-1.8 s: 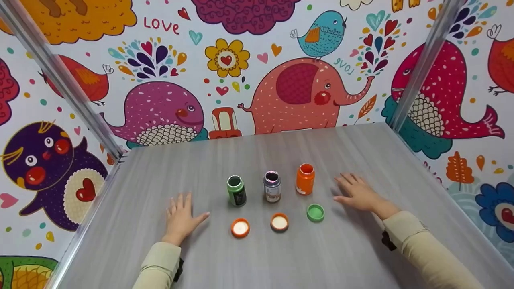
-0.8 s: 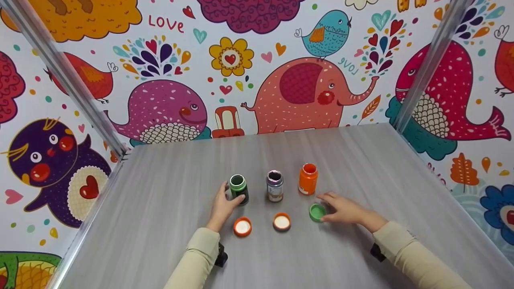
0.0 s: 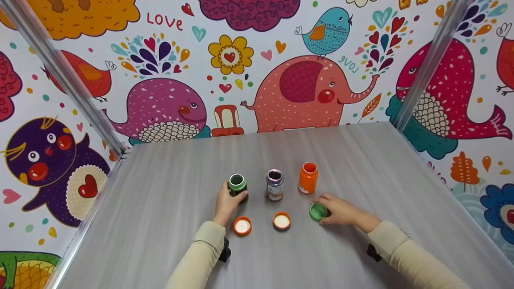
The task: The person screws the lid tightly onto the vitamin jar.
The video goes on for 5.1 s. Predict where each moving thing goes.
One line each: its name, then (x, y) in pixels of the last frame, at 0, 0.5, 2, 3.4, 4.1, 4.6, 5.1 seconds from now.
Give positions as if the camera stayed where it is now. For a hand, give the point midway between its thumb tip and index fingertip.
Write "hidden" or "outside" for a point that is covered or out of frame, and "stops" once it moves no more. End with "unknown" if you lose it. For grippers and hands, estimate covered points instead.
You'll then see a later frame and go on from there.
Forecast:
green jar lid: (318, 212) (318, 212) (317, 209) (264, 175) (250, 180) (246, 179) (237, 181)
left hand: (239, 190) (238, 193) (239, 200) stops
right hand: (315, 216) (315, 216) (314, 213) (262, 179) (247, 183) (243, 183) (235, 184)

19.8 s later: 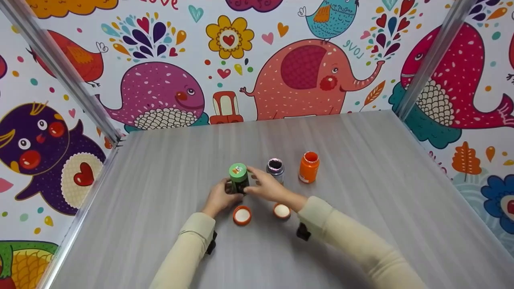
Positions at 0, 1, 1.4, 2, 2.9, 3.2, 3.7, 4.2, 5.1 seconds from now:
purple-grey vitamin jar: (275, 172) (275, 172) (275, 175) (274, 174) (275, 174) (275, 174) (275, 174) (277, 184) (278, 194)
grey lid with orange and white inside: (282, 211) (282, 210) (281, 210) (281, 211) (288, 209) (300, 204) (308, 200) (309, 201) (307, 191)
left hand: (237, 190) (265, 182) (270, 176) (275, 179) (275, 181) (275, 181) (275, 181) (277, 191) (279, 201)
right hand: (245, 182) (280, 214) (280, 214) (280, 215) (288, 213) (299, 208) (307, 205) (307, 206) (306, 197)

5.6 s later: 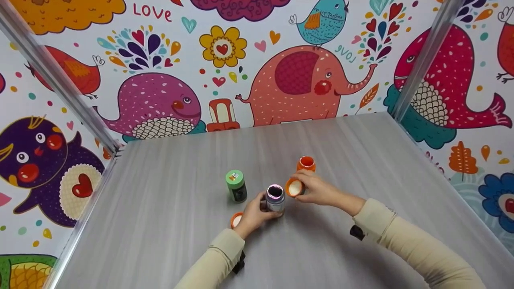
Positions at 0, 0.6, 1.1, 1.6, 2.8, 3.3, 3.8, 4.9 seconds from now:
grey lid with orange and white inside: (295, 188) (286, 187) (282, 190) (277, 191) (273, 185) stops
right hand: (293, 192) (282, 192) (277, 195) (273, 196) (271, 188) stops

